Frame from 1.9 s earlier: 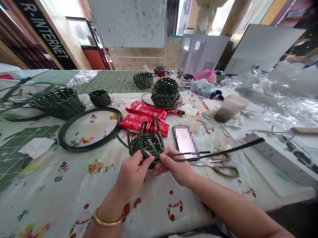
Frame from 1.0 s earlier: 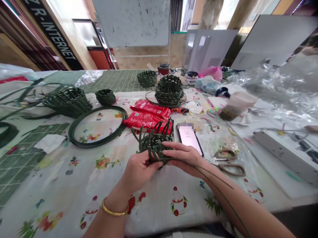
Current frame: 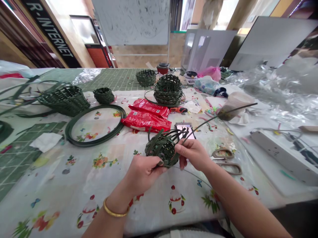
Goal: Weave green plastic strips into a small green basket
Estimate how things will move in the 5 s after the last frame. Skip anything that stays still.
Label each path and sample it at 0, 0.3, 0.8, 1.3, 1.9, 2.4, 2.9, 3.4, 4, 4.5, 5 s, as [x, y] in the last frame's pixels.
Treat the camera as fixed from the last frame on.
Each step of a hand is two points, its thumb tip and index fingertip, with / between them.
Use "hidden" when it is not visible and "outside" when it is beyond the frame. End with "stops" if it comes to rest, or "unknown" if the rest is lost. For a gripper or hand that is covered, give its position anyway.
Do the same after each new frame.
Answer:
unfinished green woven basket with loose strips: [162, 149] [159, 148] [154, 145] [152, 141] [152, 142] [149, 139] [149, 141] [152, 140] [154, 141] [154, 143] [150, 141]
left hand: [165, 167]/[162, 172] [161, 162]/[157, 165] [153, 152]/[147, 152] [152, 150]/[149, 154] [149, 147]/[146, 145] [148, 157]/[153, 146] [151, 158]/[150, 157] [150, 154]/[150, 152] stops
right hand: [174, 145]/[178, 154] [179, 139]/[174, 149] [171, 149]/[168, 142] [168, 145]/[167, 148] [162, 152]/[165, 154] [162, 152]/[162, 152] [158, 157]/[159, 158] [159, 159]/[158, 157] [170, 155]/[168, 156] [175, 161]/[178, 167] [170, 146]/[172, 151]

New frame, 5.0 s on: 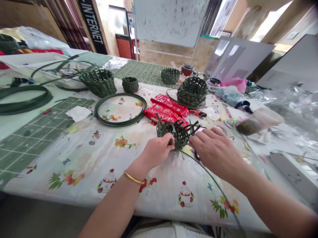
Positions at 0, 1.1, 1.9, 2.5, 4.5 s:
left hand: [172, 146]/[172, 145] [173, 146]/[173, 143] [172, 150]/[178, 140] [175, 150]/[177, 152] unknown
right hand: [195, 142]/[196, 148] [183, 153]/[185, 158] [178, 148]/[182, 161] [180, 152]/[181, 161] [220, 143]/[218, 132]

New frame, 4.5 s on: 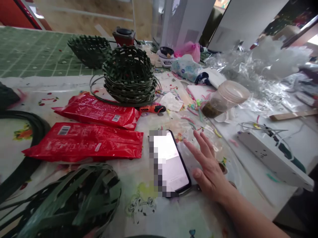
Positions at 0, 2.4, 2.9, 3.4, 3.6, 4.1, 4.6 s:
unfinished green woven basket with loose strips: hidden hidden hidden hidden [75, 221] [80, 223] [77, 231]
right hand: [192, 172]/[185, 141] [176, 152]/[179, 132] [187, 167]/[189, 137] outside/[146, 232] outside outside outside

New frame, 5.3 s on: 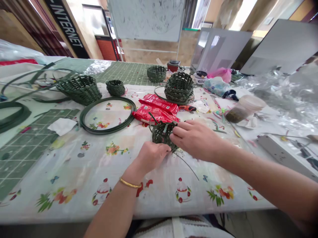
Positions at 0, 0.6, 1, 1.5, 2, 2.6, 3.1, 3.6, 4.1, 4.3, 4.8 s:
unfinished green woven basket with loose strips: [165, 135] [168, 136] [166, 135] [166, 135] [165, 135] [165, 132] [164, 132] [158, 129] [155, 128] [153, 128] [158, 131]
black smartphone: [195, 134] [195, 134] [195, 134] [195, 134] [195, 134] [195, 134] [195, 134] [194, 136] [202, 127] [207, 121] [211, 121]
left hand: [169, 149]/[169, 151] [172, 149]/[171, 149] [169, 147]/[168, 148] [167, 147]/[165, 149] [166, 147]/[165, 148] [167, 143]/[165, 143] [165, 148]/[167, 147] [161, 142]/[163, 142] [160, 140]/[161, 139] [158, 139]/[158, 137] [158, 136]/[155, 135]
right hand: [176, 138]/[178, 140] [184, 128]/[182, 134] [189, 131]/[186, 136] [186, 149]/[184, 154] [174, 148]/[178, 154] [173, 147]/[175, 153] [174, 147]/[174, 153] [190, 148]/[206, 135] [199, 138]/[215, 124] [205, 131]/[220, 119] [175, 140]/[174, 134]

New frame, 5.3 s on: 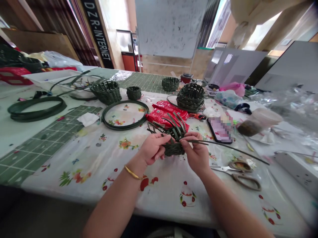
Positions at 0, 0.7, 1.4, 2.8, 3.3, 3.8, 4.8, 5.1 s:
unfinished green woven basket with loose strips: [173, 140] [180, 135] [180, 135] [177, 136] [175, 133] [174, 133] stops
left hand: [172, 135]/[174, 140] [178, 154]/[181, 130] [182, 155]/[173, 123] [178, 151]/[175, 134] [179, 150]/[162, 117] [179, 146]/[160, 119] [173, 140]/[167, 126] [171, 140]/[167, 128]
right hand: [184, 140]/[182, 141] [199, 132]/[197, 135] [202, 134]/[198, 137] [201, 136]/[195, 139] [199, 135]/[194, 138] [199, 135]/[192, 138] [196, 135]/[193, 138] [196, 136]/[193, 139]

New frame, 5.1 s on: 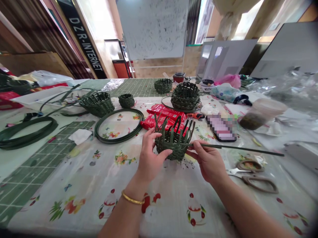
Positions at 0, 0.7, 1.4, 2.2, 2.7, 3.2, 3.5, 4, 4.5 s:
unfinished green woven basket with loose strips: [172, 144] [173, 143] [173, 142] [174, 145] [176, 142] [178, 142] [181, 142] [175, 139] [182, 144]
left hand: [168, 149]/[162, 137] [170, 149]/[160, 137] [169, 149]/[164, 140] [170, 157]/[170, 154] [168, 152]/[169, 152] [170, 153]/[171, 151] [176, 155]/[175, 154] [170, 148]/[171, 146] [177, 158]/[178, 157]
right hand: [195, 142]/[193, 145] [196, 142]/[194, 144] [194, 143]/[192, 146] [193, 144]/[191, 149] [191, 143]/[191, 146] [196, 143]/[194, 146] [200, 145]/[199, 146] [190, 158]/[188, 155] [201, 145]/[201, 145]

